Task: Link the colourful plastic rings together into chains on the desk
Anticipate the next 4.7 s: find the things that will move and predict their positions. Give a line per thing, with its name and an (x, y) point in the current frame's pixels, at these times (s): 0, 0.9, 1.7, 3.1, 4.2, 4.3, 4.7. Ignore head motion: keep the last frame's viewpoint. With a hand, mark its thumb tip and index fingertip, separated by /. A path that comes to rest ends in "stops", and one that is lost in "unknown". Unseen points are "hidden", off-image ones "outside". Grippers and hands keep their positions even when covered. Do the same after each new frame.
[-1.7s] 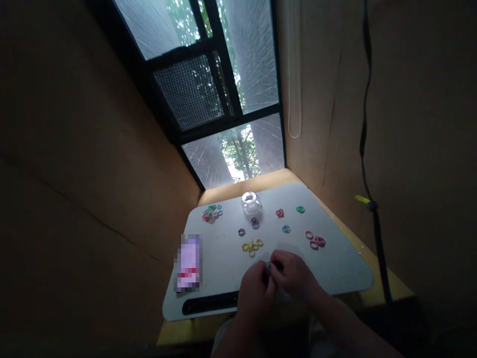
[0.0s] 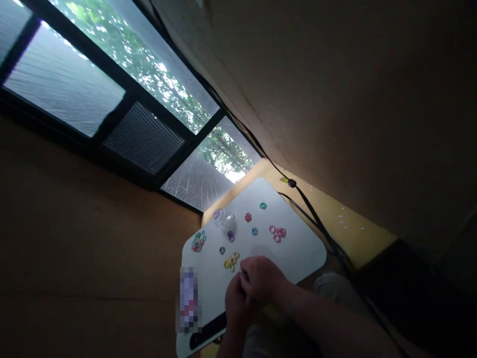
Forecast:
left hand: (253, 285)/(250, 287) (239, 283)/(244, 286) (241, 283)/(242, 283) (239, 285)/(246, 281) (243, 288)/(246, 289) stops
right hand: (242, 277)/(245, 276) (243, 276)/(249, 282) (245, 280)/(249, 282) (252, 275)/(252, 278) (258, 275)/(254, 276) stops

